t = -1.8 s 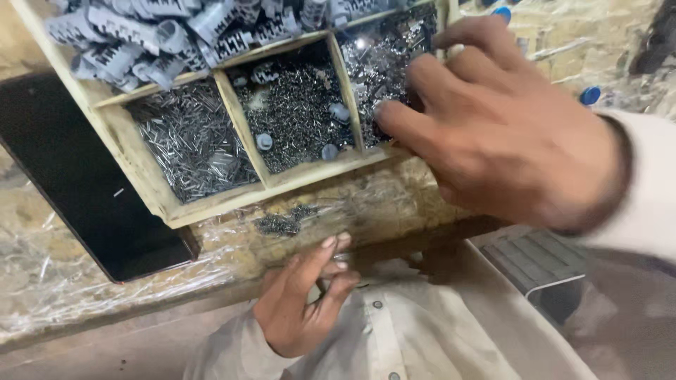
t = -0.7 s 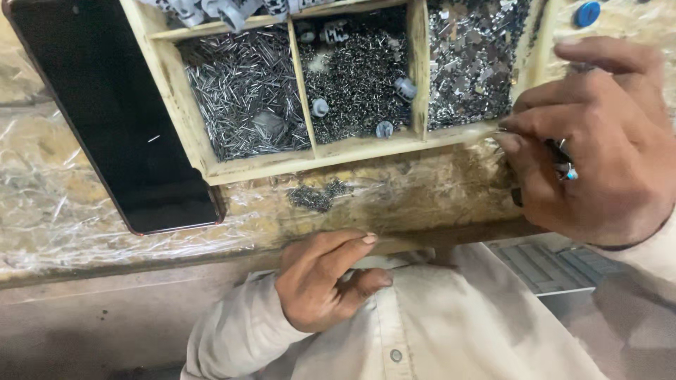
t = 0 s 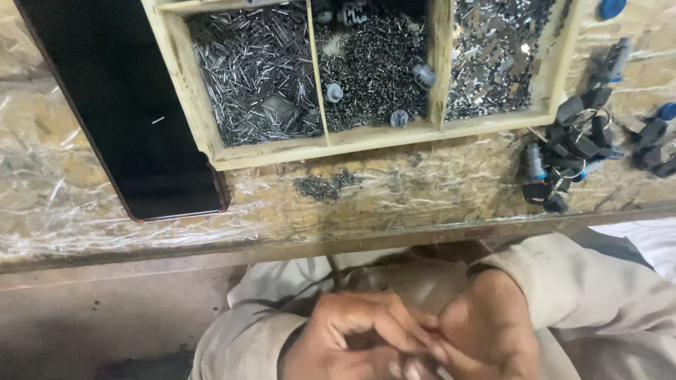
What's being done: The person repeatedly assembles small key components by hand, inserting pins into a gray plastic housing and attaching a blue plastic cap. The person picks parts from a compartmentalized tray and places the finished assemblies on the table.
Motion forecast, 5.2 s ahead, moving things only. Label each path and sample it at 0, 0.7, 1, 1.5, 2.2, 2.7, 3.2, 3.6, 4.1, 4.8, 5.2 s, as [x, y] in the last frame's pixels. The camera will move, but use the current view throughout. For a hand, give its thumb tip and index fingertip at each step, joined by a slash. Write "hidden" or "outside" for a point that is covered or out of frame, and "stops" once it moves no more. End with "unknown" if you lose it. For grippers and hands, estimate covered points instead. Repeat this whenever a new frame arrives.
small flat metal plate: [442, 199] [377, 293] [380, 297] [393, 286] [400, 284] [380, 259] [378, 259] [380, 252] [360, 255] [385, 279] [387, 283]
left hand: [400, 364]/[410, 356] [373, 299]/[364, 288] [367, 301]/[371, 290] [385, 285]/[380, 281] [396, 292]/[387, 281] [378, 263]/[377, 252] [367, 261]/[371, 249] [374, 254]/[372, 243] [361, 255]/[362, 247] [383, 281]/[384, 272] [377, 282]/[378, 274]
right hand: [424, 342]/[424, 333] [410, 181]/[393, 166] [417, 272]/[426, 263] [423, 285]/[417, 280] [412, 274]/[407, 263] [363, 140]/[327, 111] [329, 135]/[309, 108] [364, 151]/[321, 110] [370, 181]/[352, 181] [449, 277]/[451, 260] [401, 273]/[414, 272]

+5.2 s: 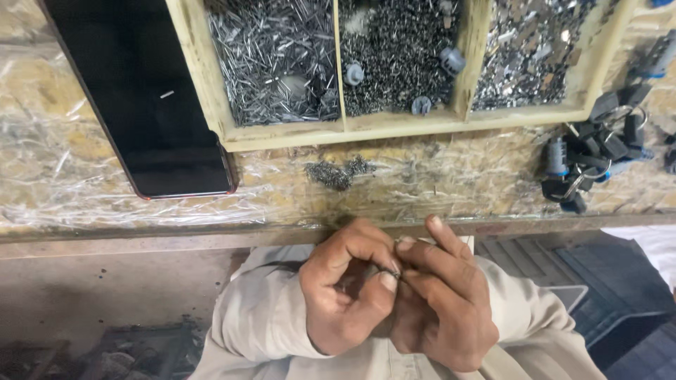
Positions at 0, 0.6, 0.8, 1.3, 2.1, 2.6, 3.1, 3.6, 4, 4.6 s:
gray plastic lock housing: hidden hidden hidden hidden outside [416, 294] [415, 273] [404, 290] [400, 290] [389, 259]
small flat metal plate: [394, 273] [398, 266] [397, 270] [394, 273] [380, 246] [390, 297] [378, 281] [387, 294] hidden hidden
left hand: [385, 272]/[386, 264] [391, 264]/[388, 259] [392, 269]/[392, 262] [383, 272]/[385, 266] [377, 245]/[381, 236] [381, 294]/[382, 290] [368, 285]/[376, 281] [379, 301]/[375, 294] [382, 296]/[373, 293] [380, 276]/[377, 257]
right hand: [410, 264]/[423, 264] [425, 268]/[430, 256] [430, 278]/[423, 267] [416, 271]/[413, 262] [598, 13]/outside [434, 295]/[425, 268] [430, 273]/[418, 245] [417, 277]/[412, 259] [430, 279]/[416, 265] [412, 260]/[419, 251]

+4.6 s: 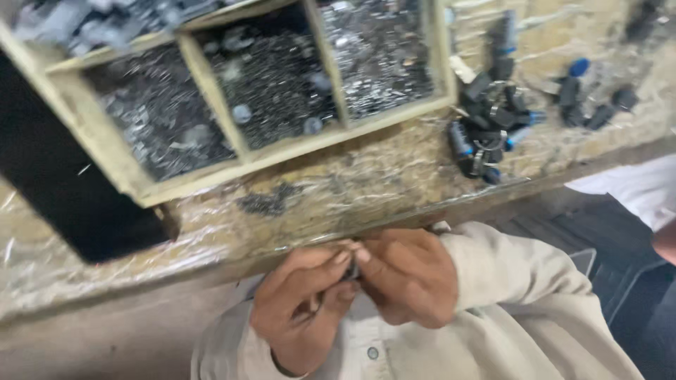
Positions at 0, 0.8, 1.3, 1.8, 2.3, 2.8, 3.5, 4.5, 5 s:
gray plastic lock housing: [351, 269] [347, 259] [372, 268] [368, 278] [364, 288] [354, 294] [351, 300] [375, 315] [316, 272]
left hand: [349, 288]/[341, 270] [343, 254]/[337, 250] [338, 265]/[345, 261] [356, 286]/[357, 279] [335, 285]/[336, 280] [341, 298]/[340, 293] [347, 304]/[336, 298] [358, 315]/[358, 303] [328, 277]/[329, 271]
right hand: [373, 264]/[368, 254] [369, 263]/[376, 241] [383, 273]/[371, 253] [383, 269]/[371, 264] [395, 276]/[370, 261] [372, 281]/[368, 263] [386, 284]/[376, 270] [586, 90]/[606, 78] [379, 276]/[369, 248]

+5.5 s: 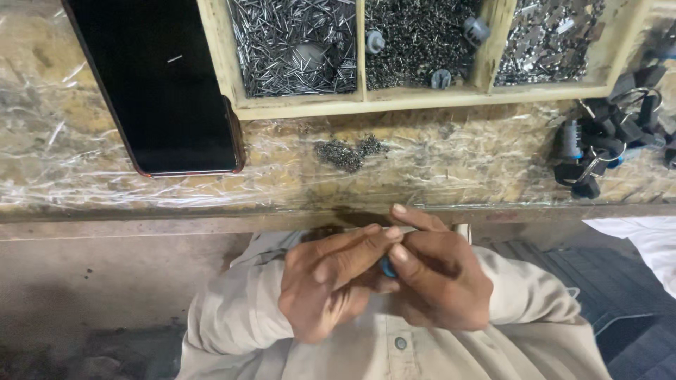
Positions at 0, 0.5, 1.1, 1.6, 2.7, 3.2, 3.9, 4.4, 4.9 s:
blue plastic cap: [388, 266] [404, 279] [448, 240] hidden hidden hidden hidden hidden [564, 143]
bunch of black keys with lock cylinders: [602, 142] [602, 142] [621, 154] [513, 160] hidden [614, 146] stops
left hand: [360, 277]/[363, 245] [388, 286]/[392, 272] [431, 243]/[435, 222] [402, 244]/[424, 218] [391, 237]/[385, 206] [394, 235]/[387, 207] [401, 238]/[391, 208] [407, 237]/[396, 206] [400, 244]/[390, 208]
right hand: [383, 282]/[395, 254] [455, 324]/[452, 285] [535, 243]/[537, 216] [466, 261]/[469, 239] [547, 87]/[537, 24] [564, 69]/[572, 28] [545, 87]/[556, 57] [595, 65]/[618, 47] [587, 91]/[617, 77]

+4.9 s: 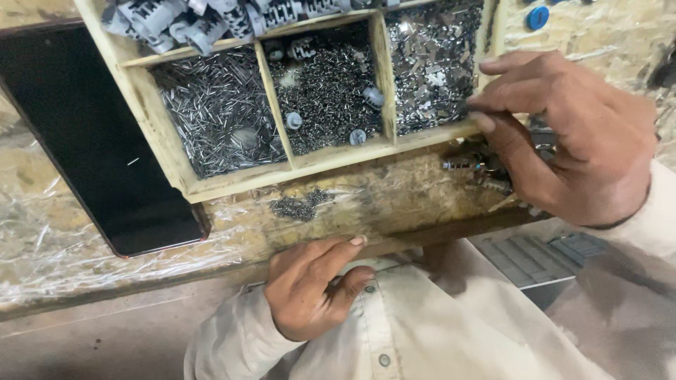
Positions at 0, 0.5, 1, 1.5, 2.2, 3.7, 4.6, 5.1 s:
small flat metal plate: [472, 110] [478, 86] [414, 203] [362, 298] [377, 295] [361, 294] [363, 282] [364, 287]
left hand: [371, 271]/[353, 241] [373, 274]/[353, 240] [393, 337]/[386, 315] [373, 300]/[351, 296] [365, 297]/[362, 288] [352, 293]/[355, 281] [358, 281]/[357, 273] [358, 284]/[356, 276]
right hand: [488, 119]/[501, 108] [515, 105]/[524, 97] [368, 324]/[353, 311] [390, 237]/[376, 210] [412, 295]/[404, 286] [425, 217]/[409, 202] [439, 211]/[432, 193] [419, 226]/[421, 223]

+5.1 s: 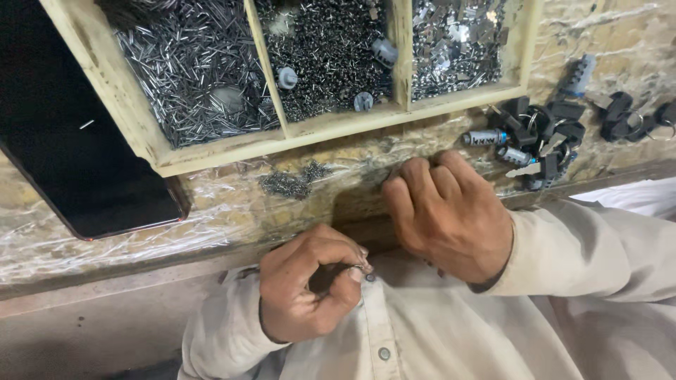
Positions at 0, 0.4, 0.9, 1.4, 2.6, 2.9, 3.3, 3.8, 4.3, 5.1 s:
gray plastic lock housing: hidden hidden hidden hidden [412, 224] [370, 258] [373, 273] [376, 293] [370, 334] [362, 280]
small flat metal plate: [360, 268] [367, 282] [362, 266] [367, 272] [347, 259] [360, 303] [364, 278] hidden hidden hidden
left hand: [353, 265]/[352, 257] [360, 282]/[362, 277] [354, 268]/[354, 261] [360, 275]/[355, 265] [339, 257]/[342, 251] [347, 298]/[351, 295] [347, 283]/[351, 275] [350, 312]/[342, 304] [369, 314]/[369, 289] [361, 283]/[359, 278]
right hand: [417, 205]/[420, 201] [387, 241]/[396, 232] [385, 264]/[387, 262] [372, 262]/[395, 255] [429, 233]/[436, 222] [386, 285]/[375, 221] [391, 250]/[388, 240] [402, 302]/[384, 275] [352, 314]/[356, 304] [510, 148]/[527, 134]

